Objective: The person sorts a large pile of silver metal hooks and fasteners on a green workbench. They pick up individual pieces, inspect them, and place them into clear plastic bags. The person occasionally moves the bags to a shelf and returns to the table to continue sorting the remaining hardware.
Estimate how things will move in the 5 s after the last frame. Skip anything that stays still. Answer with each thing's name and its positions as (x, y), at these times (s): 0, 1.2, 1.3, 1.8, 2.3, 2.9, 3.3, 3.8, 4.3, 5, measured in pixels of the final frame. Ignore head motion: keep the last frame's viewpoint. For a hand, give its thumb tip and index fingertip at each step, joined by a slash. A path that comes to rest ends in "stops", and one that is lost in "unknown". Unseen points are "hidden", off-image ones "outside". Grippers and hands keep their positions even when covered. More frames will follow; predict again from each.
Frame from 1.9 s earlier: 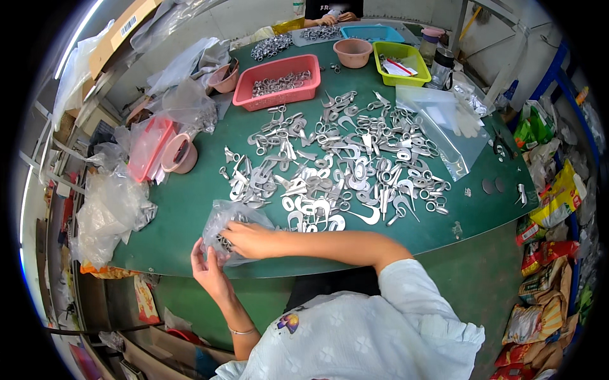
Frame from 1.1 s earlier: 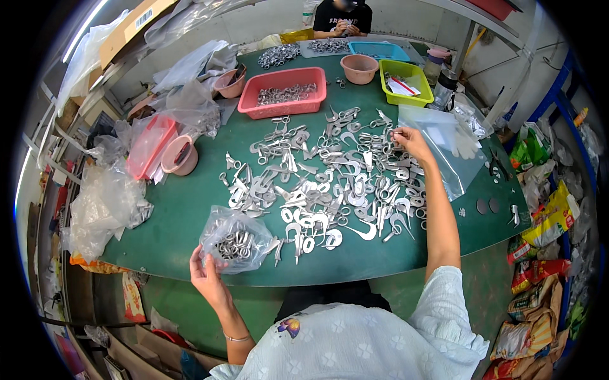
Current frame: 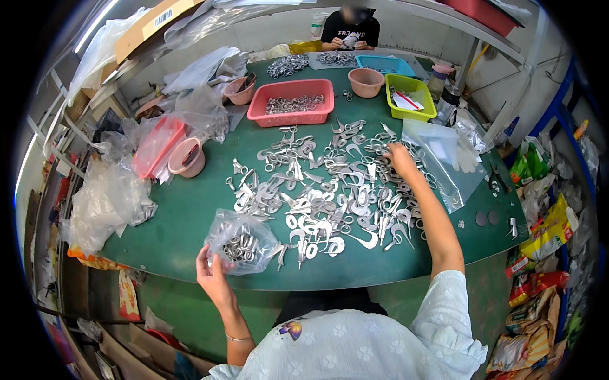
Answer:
bunch of silver ring fasteners: (391, 142) (381, 151) (387, 151) (381, 159) (387, 160) (387, 177) (313, 219) hidden hidden hidden
left hand: (216, 255)/(209, 246) (219, 254)/(212, 243) (219, 254)/(212, 243) (219, 256)/(212, 246) (219, 255)/(212, 245) (223, 254)/(215, 245) (226, 254)/(218, 245) (219, 255)/(212, 245) (221, 257)/(207, 247) (229, 279)/(212, 273)
right hand: (385, 155)/(387, 152) (376, 154)/(376, 151) (386, 153)/(386, 147) (378, 162)/(382, 160) (384, 160)/(388, 159) (384, 176)/(391, 175) (316, 226)/(325, 223) (289, 236)/(285, 228) (413, 201)/(415, 190) (432, 187)/(433, 182)

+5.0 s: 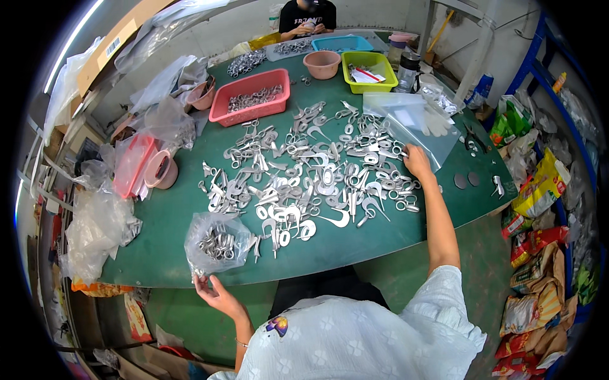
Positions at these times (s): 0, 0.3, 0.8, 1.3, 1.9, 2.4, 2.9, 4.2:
bunch of silver ring fasteners: (402, 152) (402, 144) (372, 151) (207, 238) hidden hidden hidden hidden
bunch of silver ring fasteners: hidden hidden hidden hidden (387, 139) (367, 135) (326, 154) hidden
bunch of silver ring fasteners: hidden hidden hidden hidden hidden hidden (408, 183) (405, 196)
left hand: (211, 278)/(196, 274) (214, 276)/(202, 271) (213, 276)/(201, 271) (214, 262)/(193, 261) (220, 262)/(198, 261) (220, 262)/(200, 261) (218, 259)/(196, 258) (211, 262)/(195, 258)
right hand: (406, 156)/(406, 151) (401, 146)/(403, 140) (371, 151)/(376, 156) (215, 245)/(215, 237) (392, 141)/(390, 138) (368, 140)/(367, 133) (325, 156)/(328, 156) (404, 200)/(406, 180)

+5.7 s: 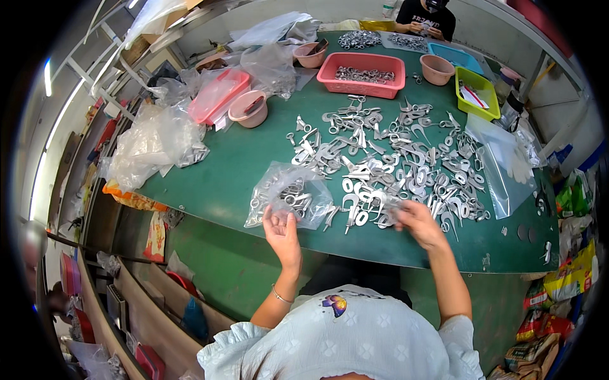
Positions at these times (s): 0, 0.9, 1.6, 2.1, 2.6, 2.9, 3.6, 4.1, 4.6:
bunch of silver ring fasteners: (479, 213) (479, 213) (478, 223) (492, 208) (478, 206) (462, 198) (293, 193) hidden hidden
right hand: (396, 213)/(392, 213) (485, 226)/(487, 208) (474, 228)/(481, 224) (488, 215)/(487, 211) (473, 209)/(477, 205) (468, 204)/(469, 199) (313, 204)/(303, 185) (446, 191)/(445, 176) (450, 190)/(451, 183)

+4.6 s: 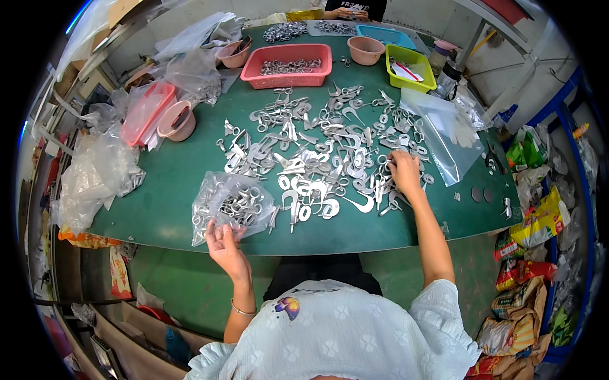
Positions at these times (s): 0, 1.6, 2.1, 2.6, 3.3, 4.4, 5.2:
bunch of silver ring fasteners: (387, 162) (366, 184) (239, 203) hidden hidden hidden hidden
bunch of silver ring fasteners: hidden hidden hidden hidden (393, 115) (416, 127) (414, 116)
left hand: (227, 227)/(215, 218) (230, 226)/(218, 217) (230, 226)/(222, 215) (224, 228)/(217, 217) (223, 235)/(206, 226) (227, 243)/(210, 239) (229, 242)/(214, 237)
right hand: (391, 166)/(391, 159) (365, 174)/(362, 179) (234, 196)/(228, 190) (353, 162)/(348, 158) (389, 120)/(397, 119) (417, 133)/(426, 132) (416, 123)/(421, 119)

